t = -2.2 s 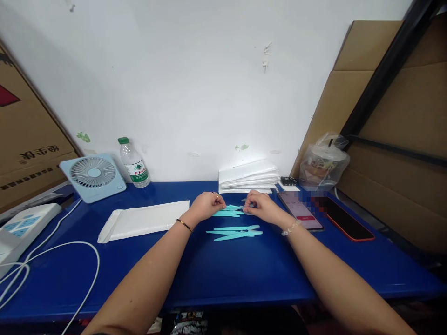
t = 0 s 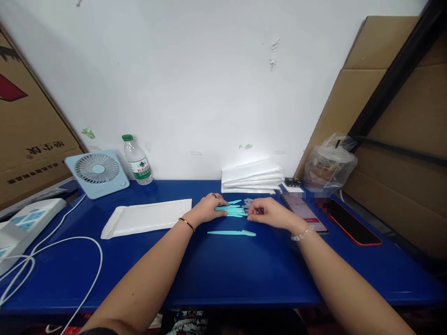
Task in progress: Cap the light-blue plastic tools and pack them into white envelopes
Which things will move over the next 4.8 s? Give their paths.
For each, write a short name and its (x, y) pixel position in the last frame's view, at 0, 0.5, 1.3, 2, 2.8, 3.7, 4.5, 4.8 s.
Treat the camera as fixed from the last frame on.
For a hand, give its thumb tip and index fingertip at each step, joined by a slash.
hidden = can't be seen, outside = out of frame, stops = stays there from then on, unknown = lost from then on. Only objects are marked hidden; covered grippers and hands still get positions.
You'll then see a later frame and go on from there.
light-blue plastic tool: hidden hidden (232, 195) (235, 206) (232, 223) stops
left hand: (227, 214)/(230, 206) (232, 206)/(234, 203) (226, 198)/(226, 200) (232, 207)/(231, 211) (226, 213)/(225, 213) (229, 207)/(226, 208) (226, 212)/(226, 213) (227, 207)/(225, 209)
right hand: (249, 219)/(250, 218) (244, 222)/(247, 222) (253, 195)/(251, 196) (246, 202)/(242, 204) (255, 213)/(253, 214) (248, 200)/(248, 202) (259, 211)/(257, 213) (256, 197)/(255, 194)

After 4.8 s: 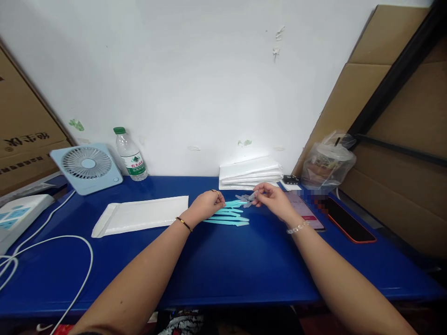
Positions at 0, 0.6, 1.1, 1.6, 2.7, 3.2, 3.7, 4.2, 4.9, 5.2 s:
light-blue plastic tool: (233, 203) (233, 205) (229, 231) stops
left hand: (224, 204)/(222, 206) (225, 209)/(224, 211) (220, 214)/(220, 213) (220, 209)/(219, 209) (221, 209)/(222, 206) (221, 211)/(219, 210) (222, 204)/(220, 203) (223, 204)/(221, 204) (220, 209)/(219, 210) (220, 206)/(219, 208)
right hand: (255, 195)/(254, 192) (245, 207)/(246, 206) (252, 208)/(250, 209) (248, 210)/(249, 209) (249, 203)/(246, 203) (252, 209)/(252, 209) (250, 197)/(251, 200) (249, 198)/(248, 200) (248, 204)/(247, 207) (250, 203)/(250, 205)

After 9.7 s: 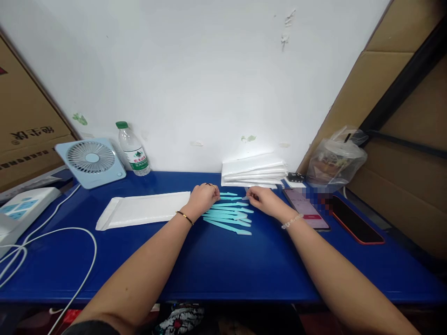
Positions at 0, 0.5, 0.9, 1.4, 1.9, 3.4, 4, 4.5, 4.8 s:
white padded envelope: (144, 208) (144, 208) (144, 208) (144, 208) (144, 208) (142, 212) (198, 191) (227, 211) (241, 221)
bunch of light-blue plastic tools: (229, 215) (229, 215) (229, 215) (229, 215) (229, 215) (298, 255) (294, 241) (296, 227) (309, 227)
left hand: (218, 197)/(217, 199) (224, 199)/(222, 197) (217, 196)/(216, 196) (220, 196)/(219, 196) (230, 210)/(226, 191) (183, 214)/(178, 192) (182, 174)/(182, 171) (182, 197)/(157, 181) (228, 233)/(248, 192)
right hand: (251, 199)/(249, 200) (249, 194)/(246, 196) (254, 194)/(247, 194) (244, 195)/(241, 193) (236, 208)/(234, 195) (270, 226)/(267, 222) (264, 221)/(260, 213) (264, 209)/(282, 220) (272, 211)/(289, 218)

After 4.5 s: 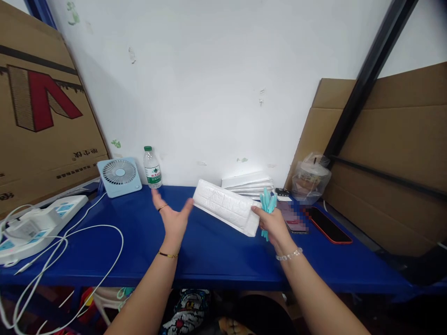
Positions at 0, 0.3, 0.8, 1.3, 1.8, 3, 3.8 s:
white padded envelope: (226, 207) (235, 214) (233, 210) (243, 203) (236, 196) (229, 203) (234, 208)
bunch of light-blue plastic tools: (267, 210) (273, 208) (289, 194) (294, 187) (288, 181) (271, 199) (277, 196)
left hand: (196, 196)/(177, 186) (226, 228)/(240, 195) (226, 219)/(233, 198) (234, 218)/(236, 193) (235, 209)/(229, 187) (224, 212)/(226, 193) (230, 216)/(233, 199)
right hand: (252, 207)/(265, 215) (256, 206)/(269, 213) (277, 186)/(276, 191) (291, 173)/(286, 182) (284, 167)/(277, 179) (258, 193)/(254, 192) (271, 188)/(271, 193)

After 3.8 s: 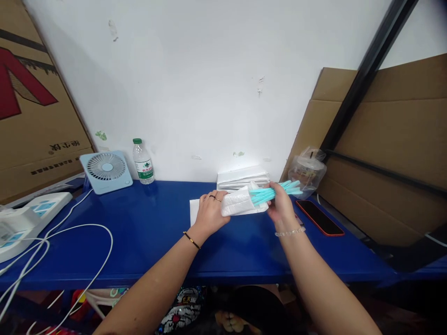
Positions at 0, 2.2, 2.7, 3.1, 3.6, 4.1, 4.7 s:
white padded envelope: (230, 205) (217, 236) (170, 194) (173, 196) (177, 196) (184, 187) (182, 186)
left hand: (226, 213)/(229, 195) (208, 269)/(217, 262) (149, 188)/(147, 188) (155, 197)/(147, 191) (180, 204)/(177, 193) (191, 191)/(185, 184) (191, 190)/(187, 185)
right hand: (268, 183)/(268, 189) (266, 233)/(262, 228) (305, 212)/(318, 206) (304, 212)/(318, 205) (341, 215)/(335, 205) (335, 221)/(326, 210) (328, 206)/(322, 194)

